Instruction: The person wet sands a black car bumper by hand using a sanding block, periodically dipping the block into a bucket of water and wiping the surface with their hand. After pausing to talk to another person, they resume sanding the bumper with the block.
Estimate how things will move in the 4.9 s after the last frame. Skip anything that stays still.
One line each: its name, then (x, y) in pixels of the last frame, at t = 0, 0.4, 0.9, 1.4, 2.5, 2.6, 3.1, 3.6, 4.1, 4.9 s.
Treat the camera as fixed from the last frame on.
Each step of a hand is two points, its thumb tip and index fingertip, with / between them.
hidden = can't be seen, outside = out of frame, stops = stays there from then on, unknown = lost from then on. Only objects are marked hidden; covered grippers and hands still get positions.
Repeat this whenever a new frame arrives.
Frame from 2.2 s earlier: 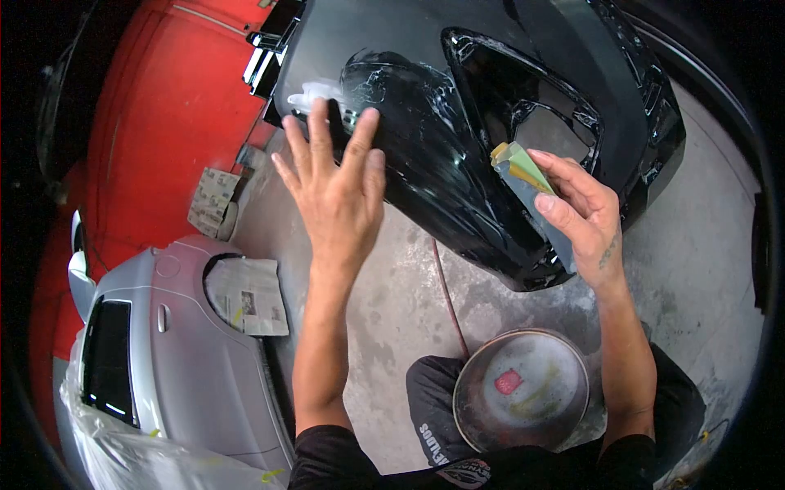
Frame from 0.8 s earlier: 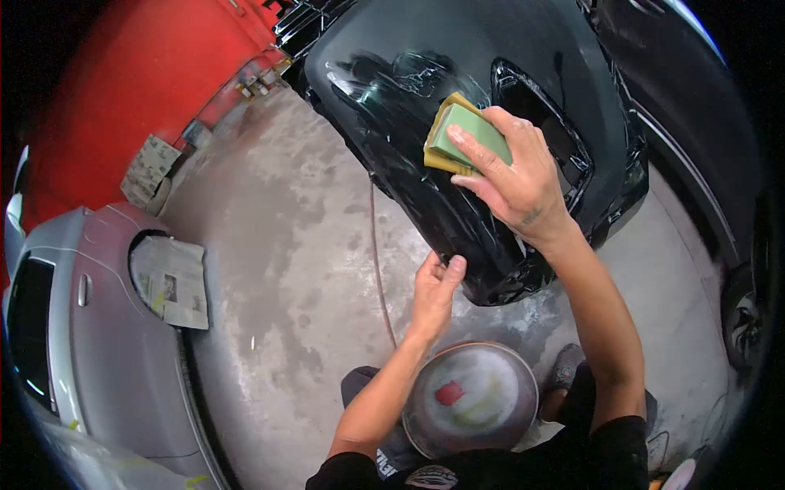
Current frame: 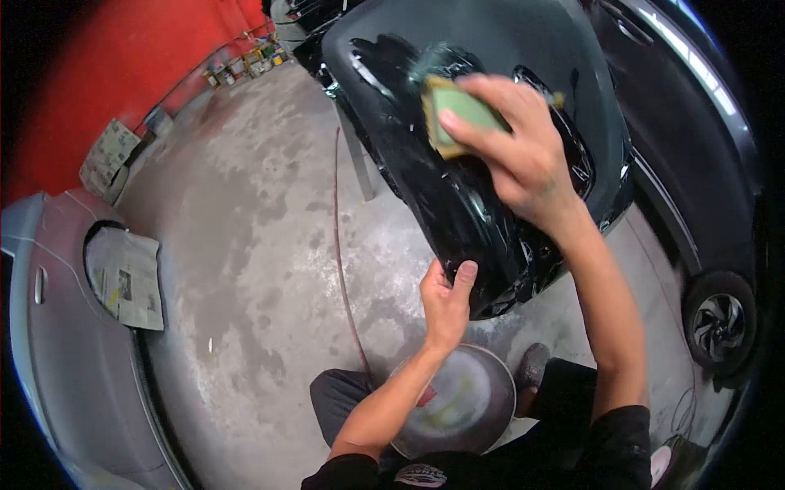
green sanding block wrapped in sandpaper: (481, 115) (472, 104) (480, 130) (486, 134) (490, 142) (475, 115) (486, 144) (468, 93) (486, 139) (468, 87)
right hand: (484, 138)/(447, 115) (474, 131)/(441, 106) (484, 151)/(448, 128) (486, 158)/(455, 133) (497, 165)/(459, 145) (491, 137)/(451, 119) (497, 164)/(460, 148) (482, 116)/(445, 92) (489, 153)/(452, 135) (472, 111)/(439, 84)

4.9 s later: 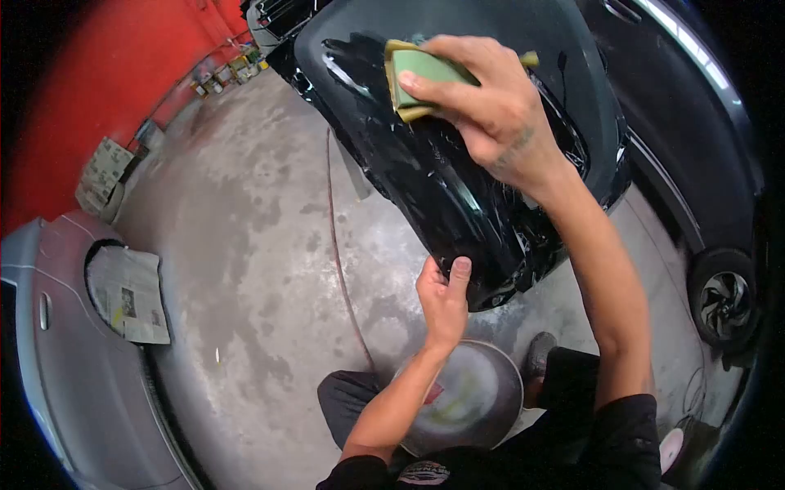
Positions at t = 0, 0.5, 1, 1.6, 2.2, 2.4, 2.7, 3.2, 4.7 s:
green sanding block wrapped in sandpaper: (445, 78) (466, 134) (430, 85) (508, 112) (470, 84) (487, 117) (536, 158) (537, 204) (540, 201)
left hand: (464, 252)/(463, 245) (462, 251)/(461, 239) (464, 253)/(462, 241) (456, 256)/(455, 243) (458, 258)/(455, 247) (457, 254)/(454, 245) (448, 254)/(441, 241) (379, 121)/(351, 57) (452, 236)/(482, 186)
right hand: (452, 104)/(413, 79) (478, 155)/(437, 141) (443, 106)/(404, 91) (495, 136)/(494, 97) (452, 110)/(446, 72) (468, 140)/(465, 107) (534, 150)/(534, 119) (546, 203)/(530, 167) (548, 189)/(533, 155)

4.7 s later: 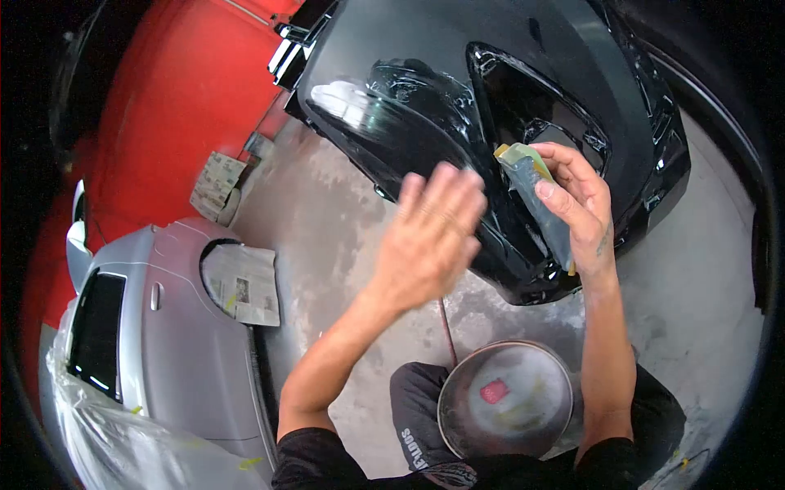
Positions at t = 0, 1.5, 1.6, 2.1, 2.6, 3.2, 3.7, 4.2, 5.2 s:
green sanding block wrapped in sandpaper: (540, 198) (539, 197) (539, 196) (542, 196) (541, 194) (454, 120) (423, 118) (404, 97) (422, 124)
left hand: (462, 239)/(478, 189) (514, 403)/(512, 402) (516, 395)/(511, 397) (460, 203)/(435, 147) (419, 159)/(396, 114) (495, 266)/(488, 250) (493, 270)/(489, 252) (498, 273)/(495, 261) (493, 269)/(491, 256)
right hand: (542, 184)/(531, 146) (536, 175)/(529, 143) (534, 175)/(528, 144) (532, 173)/(522, 143) (530, 171)/(523, 140) (444, 141)/(423, 96) (421, 141)/(387, 113) (402, 116)/(364, 89) (429, 146)/(388, 122)

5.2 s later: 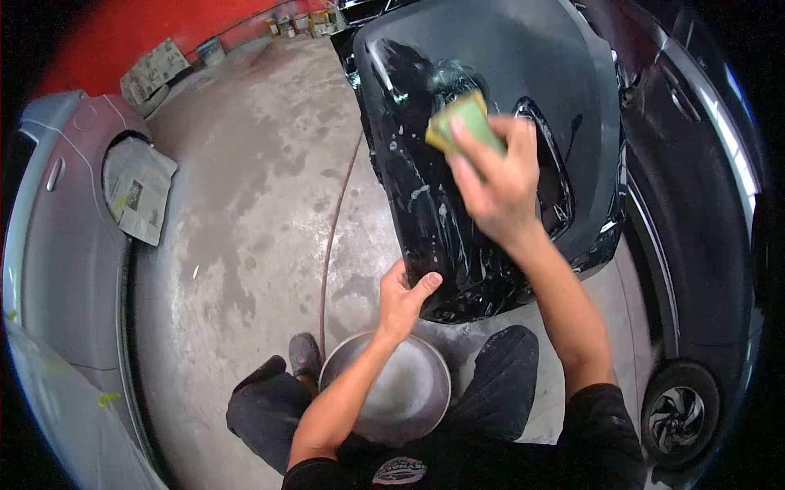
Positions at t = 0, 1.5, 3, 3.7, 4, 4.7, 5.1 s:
green sanding block wrapped in sandpaper: (472, 137) (471, 116) (510, 261) (505, 264) stops
left hand: (439, 269)/(434, 257) (439, 269)/(434, 257) (405, 237)/(378, 202) (438, 197)/(453, 142) (436, 224)/(465, 181) (436, 118)/(347, 61) (436, 99)/(331, 44)
right hand: (459, 154)/(453, 119) (459, 131)/(453, 100) (511, 256)/(506, 224) (510, 254)/(502, 225) stops

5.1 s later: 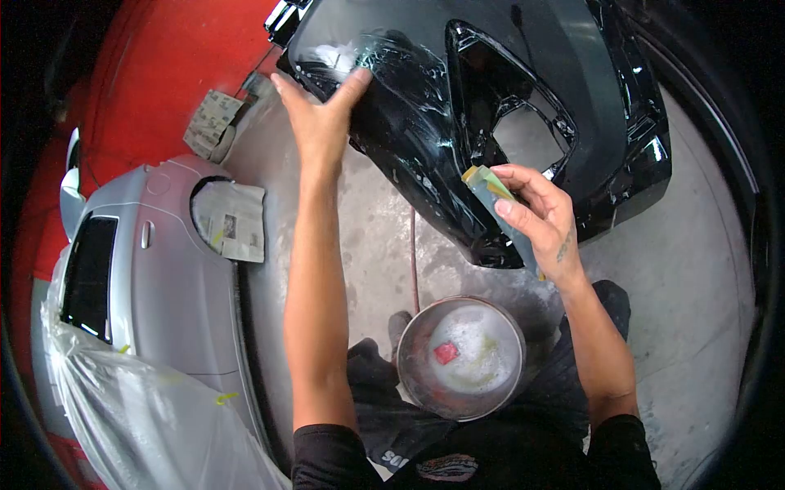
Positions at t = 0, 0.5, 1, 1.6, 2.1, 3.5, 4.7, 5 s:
green sanding block wrapped in sandpaper: (503, 212) (502, 210) (496, 213) (496, 211) (497, 211) (361, 79) (381, 110) (377, 108)
left hand: (368, 71)/(277, 72) (393, 101)/(296, 91) (332, 65)/(267, 93) (396, 119)/(314, 109) (411, 146)/(348, 132) (463, 247)/(468, 251) (459, 248)/(467, 250) (456, 247)/(464, 247)
right hand: (500, 202)/(493, 168) (499, 198)/(493, 165) (492, 199)/(489, 165) (492, 198)/(488, 164) (491, 195)/(487, 162) (386, 91)/(337, 93) (388, 128)/(346, 113) (387, 131)/(343, 115)

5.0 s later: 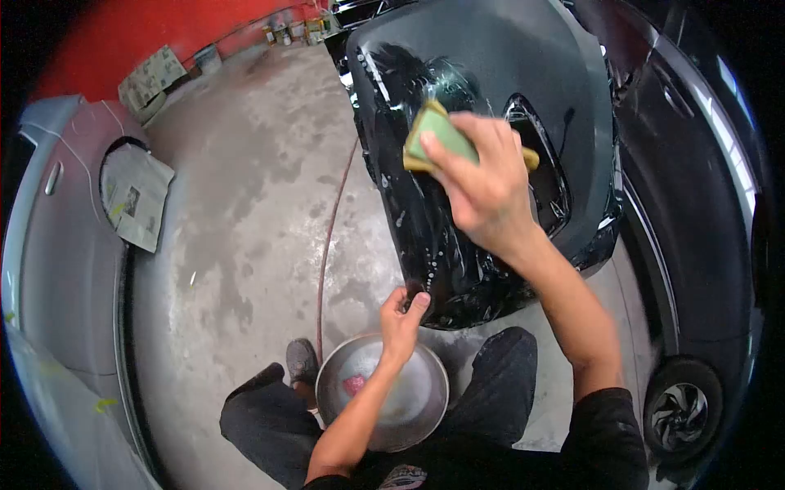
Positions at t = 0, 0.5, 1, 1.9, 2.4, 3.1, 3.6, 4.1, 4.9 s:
green sanding block wrapped in sandpaper: (454, 145) (459, 149) (454, 101) (466, 109) (467, 136) (470, 134) (478, 133) (460, 102) (455, 322)
left hand: (424, 287)/(423, 288) (425, 287)/(425, 293) (426, 288)/(425, 288) (426, 289)/(424, 285) (422, 287)/(422, 284) (418, 286)/(418, 283) (425, 286)/(424, 283) (421, 286)/(421, 283) (386, 237)/(354, 205)
right hand: (442, 167)/(424, 135) (448, 168)/(430, 139) (439, 119)/(433, 84) (452, 137)/(446, 103) (459, 158)/(443, 127) (476, 157)/(449, 130) (476, 146)/(448, 122) (456, 123)/(435, 96) (471, 334)/(452, 304)

